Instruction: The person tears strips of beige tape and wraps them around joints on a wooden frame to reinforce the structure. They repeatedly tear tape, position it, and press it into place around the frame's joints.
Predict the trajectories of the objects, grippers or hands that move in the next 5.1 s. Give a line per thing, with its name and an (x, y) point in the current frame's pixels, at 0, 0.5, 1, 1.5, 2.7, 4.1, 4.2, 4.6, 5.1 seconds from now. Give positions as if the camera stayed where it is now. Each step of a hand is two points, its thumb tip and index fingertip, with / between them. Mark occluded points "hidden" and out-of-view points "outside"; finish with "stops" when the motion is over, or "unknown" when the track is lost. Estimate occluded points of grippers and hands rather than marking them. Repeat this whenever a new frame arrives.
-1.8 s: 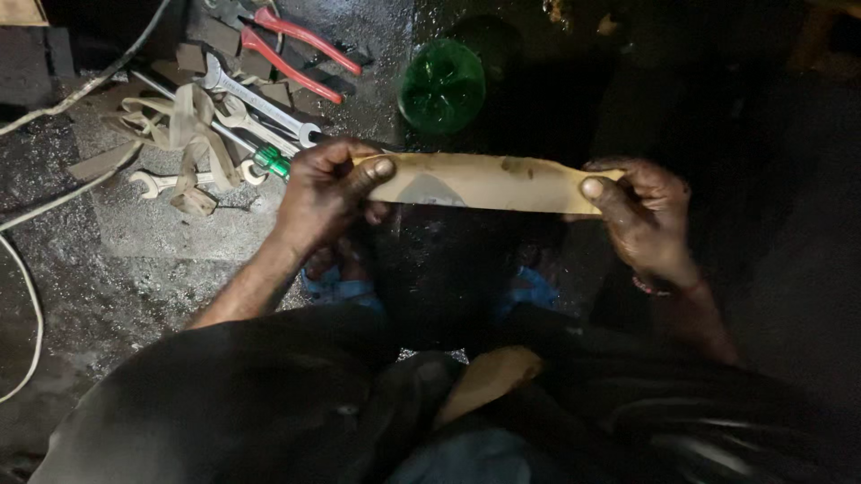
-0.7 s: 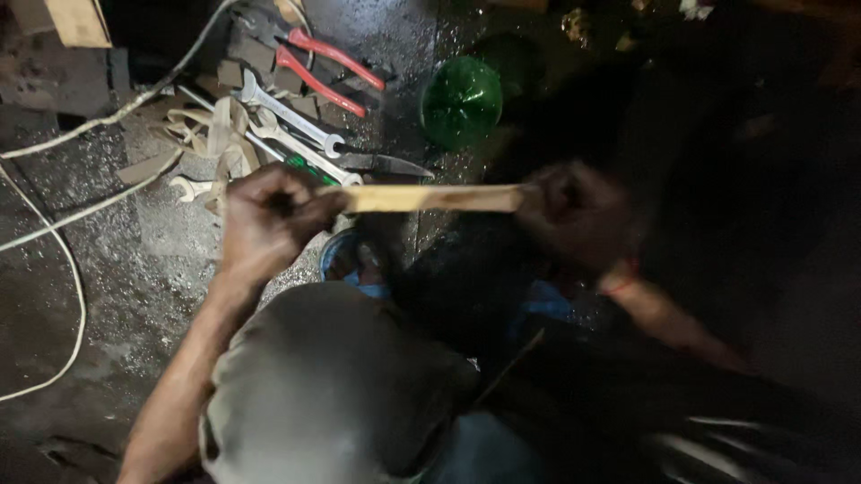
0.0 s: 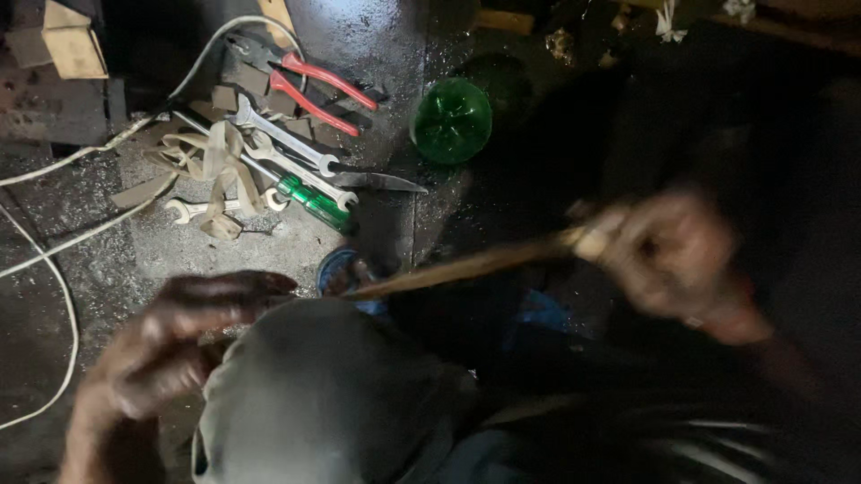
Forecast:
beige paper tape strip: (471, 265) (486, 220) (481, 225) (358, 191) (392, 199) (414, 200) (422, 208) (417, 211) (437, 183)
green plastic bottle-bottom cup: (451, 121) (451, 121) (451, 121) (451, 121) (470, 177) (481, 181) (481, 184) (484, 173) (484, 162)
left hand: (202, 346)/(281, 321) (489, 210)/(494, 205) (399, 243)/(404, 193) (356, 183)/(360, 191) (394, 166)/(396, 169) (424, 159)/(426, 169) (434, 163)/(436, 171) (433, 160)/(436, 172) (464, 144)/(461, 151)
right hand: (613, 245)/(622, 227) (515, 206)/(523, 189) (509, 246)/(508, 227) (511, 165)/(514, 121) (478, 215)/(467, 195) (488, 213)/(480, 196) (486, 209)/(471, 188) (488, 205)/(480, 184) (491, 189)/(484, 175)

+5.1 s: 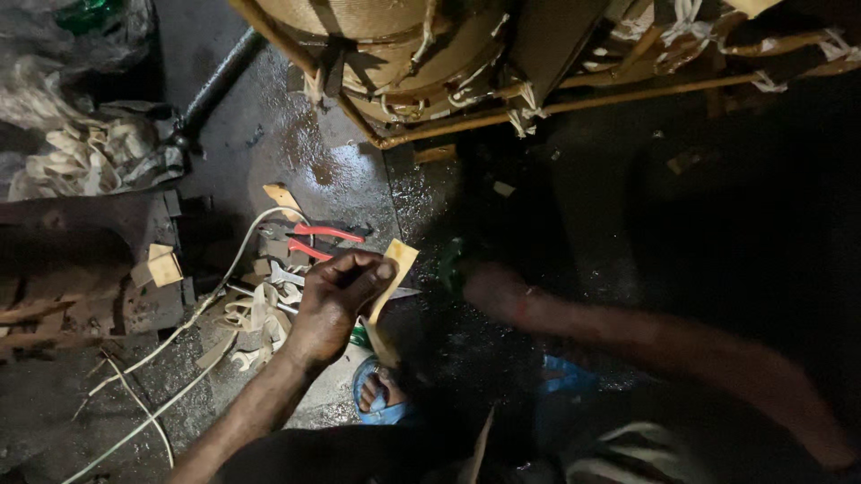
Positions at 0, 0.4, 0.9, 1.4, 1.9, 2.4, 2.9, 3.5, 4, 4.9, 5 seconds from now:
beige paper tape strip: (379, 301) (503, 309) (618, 264) (512, 241) (479, 257) (498, 275) (502, 256) (506, 166) (497, 168) (484, 180) (493, 173)
green plastic bottle-bottom cup: (461, 268) (474, 269) (495, 271) hidden hidden hidden hidden (518, 279) stops
left hand: (387, 269)/(392, 274) (492, 331)/(506, 307) (639, 215)/(653, 195) (512, 197)/(519, 193) (478, 194)/(485, 184) (512, 227)/(520, 205) (513, 212)/(520, 200) (483, 113)/(482, 95) (493, 102)/(494, 77) (496, 104)/(499, 98) (495, 102)/(496, 100)
right hand: (478, 287)/(470, 277) (511, 314)/(500, 287) (606, 353)/(592, 346) (526, 332)/(520, 310) (529, 292)/(526, 260) (520, 215)/(488, 198) (539, 186)/(517, 180) (501, 166)/(500, 137) (495, 92)/(482, 72) (497, 110)/(487, 85) (505, 102)/(497, 85)

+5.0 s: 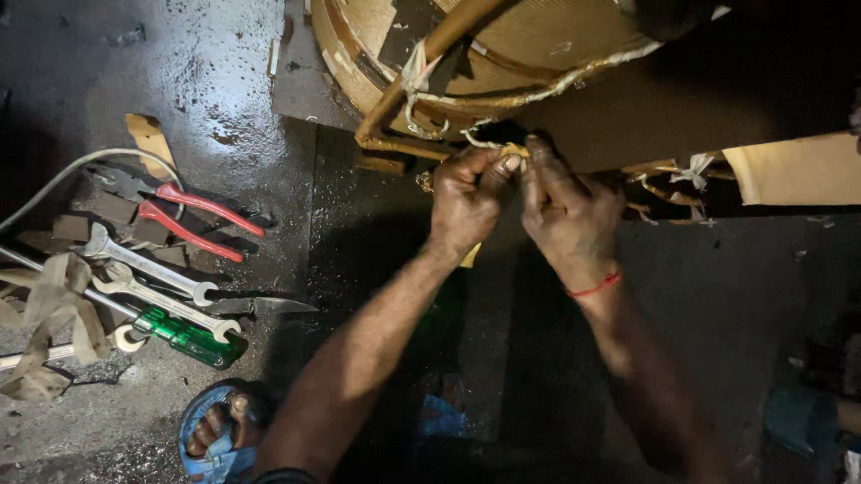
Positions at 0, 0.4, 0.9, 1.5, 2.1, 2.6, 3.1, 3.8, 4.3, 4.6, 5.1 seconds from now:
beige paper tape strip: (484, 229) (497, 231) (508, 217) (569, 106) (557, 108) (540, 123) (520, 130) (485, 178) (494, 184) (507, 171) (534, 171)
left hand: (515, 163)/(515, 161) (508, 164)/(517, 167) (515, 166)/(518, 149) (519, 140)/(519, 150) (488, 194)/(472, 140) (473, 180)/(482, 176) (469, 173)/(476, 167) (480, 210)/(471, 208) (468, 181)/(461, 157) (495, 173)/(472, 150) (508, 144)/(469, 145)
right hand: (530, 171)/(530, 151) (529, 165)/(528, 149) (530, 168)/(534, 141) (543, 239)/(561, 185) (502, 222)/(520, 143) (490, 217)/(501, 149) (488, 216)/(520, 145) (501, 197)/(515, 128) (520, 171)/(515, 151) (522, 160)/(512, 143) (546, 210)/(519, 199)

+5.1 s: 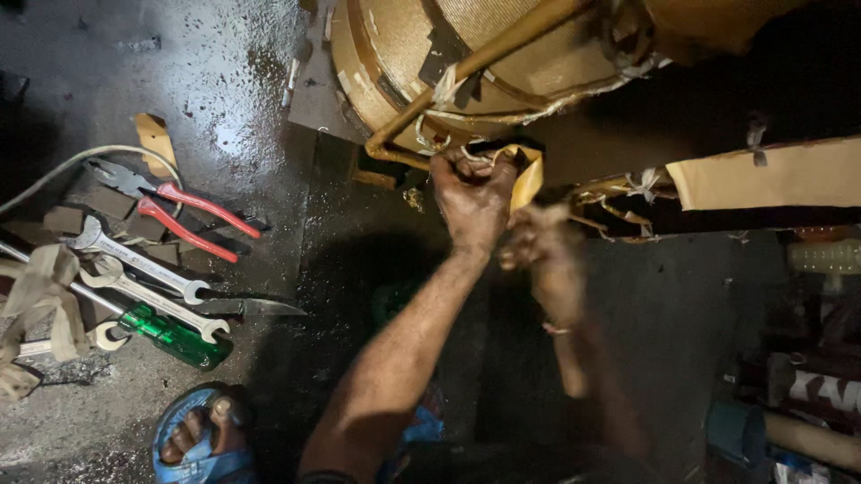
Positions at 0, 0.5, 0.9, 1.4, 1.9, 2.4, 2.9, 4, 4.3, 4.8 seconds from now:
beige paper tape strip: (527, 181) (543, 120) (526, 142) (512, 150) (480, 221) (505, 153) (502, 143) (462, 206) (466, 195) (488, 146)
left hand: (505, 156)/(469, 155) (494, 152)/(449, 143) (482, 190)/(470, 154) (484, 185)/(484, 164) (488, 190)/(487, 211) (492, 178)/(453, 160) (484, 175)/(463, 156) (470, 185)/(470, 187) (457, 167)/(467, 176) (474, 167)/(432, 150)
right hand: (539, 216)/(512, 206) (518, 221)/(516, 166) (481, 228)/(490, 151) (472, 205)/(483, 158) (497, 187)/(493, 165) (498, 165)/(498, 161) (507, 210)/(498, 154) (490, 186)/(488, 143) (492, 179)/(480, 160) (491, 165)/(484, 168)

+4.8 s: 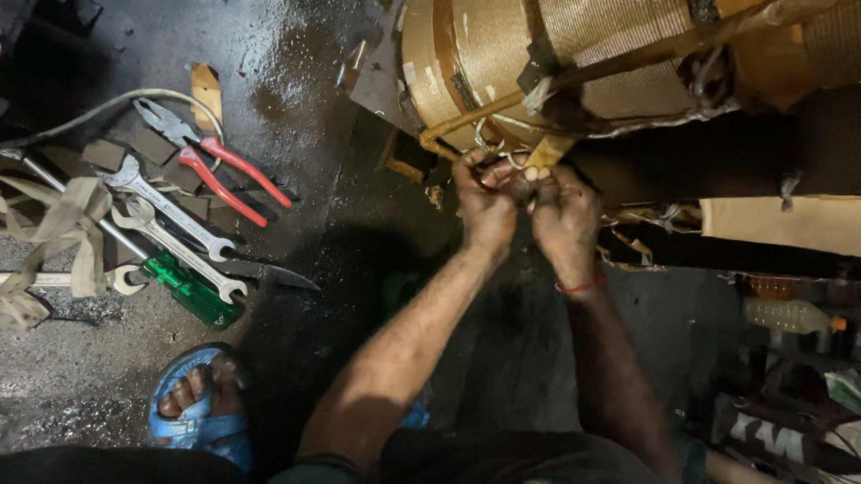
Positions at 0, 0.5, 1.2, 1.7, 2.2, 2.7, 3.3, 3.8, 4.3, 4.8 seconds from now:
beige paper tape strip: (546, 153) (546, 153) (526, 179) (553, 171) (554, 159) (532, 172) (544, 191) (558, 181) (553, 177) (548, 182)
left hand: (528, 171)/(489, 146) (524, 167)/(493, 149) (515, 182)/(485, 155) (517, 191)/(496, 161) (535, 160)/(493, 143) (531, 174)/(501, 152) (539, 178)/(521, 158) (552, 177)/(525, 155) (535, 188)/(509, 138) (534, 183)/(514, 161)
right hand: (547, 172)/(537, 173) (528, 204)/(538, 154) (518, 207)/(541, 153) (542, 172)/(534, 171) (564, 192)/(600, 155) (507, 206)/(545, 161) (556, 204)/(562, 185) (522, 245)/(531, 257) (422, 339)/(430, 308) (402, 323)/(398, 299)

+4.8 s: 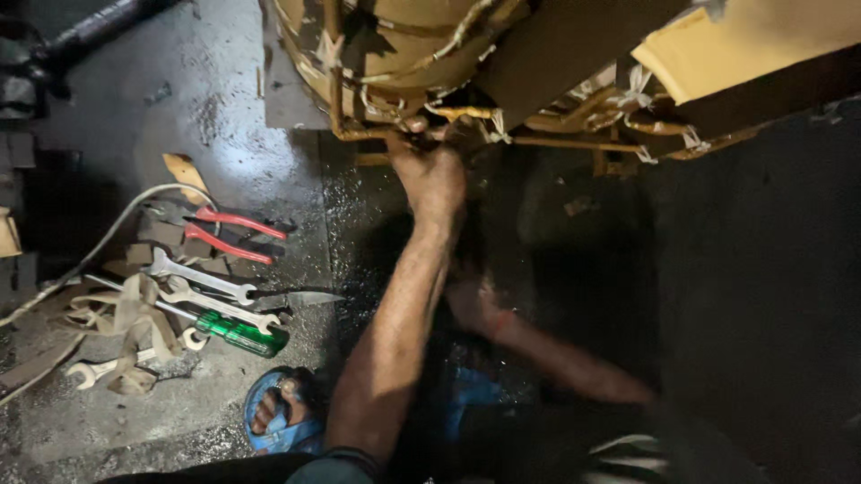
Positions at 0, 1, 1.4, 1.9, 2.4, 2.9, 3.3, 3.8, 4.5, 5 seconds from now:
left hand: (457, 124)/(426, 113) (434, 132)/(438, 146) (433, 127)/(439, 154) (429, 132)/(437, 149) (426, 137)/(426, 122) (434, 127)/(441, 109) (443, 108)/(455, 106) (434, 103)/(452, 103) (434, 108)/(448, 102) (444, 127)/(453, 99)
right hand: (450, 302)/(443, 281) (445, 315)/(439, 272) (441, 322)/(437, 279) (438, 326)/(437, 290) (439, 325)/(443, 294) (494, 190)/(504, 139) (492, 185)/(496, 145) (493, 190)/(491, 150) (477, 125)/(468, 105) (476, 143)/(500, 122)

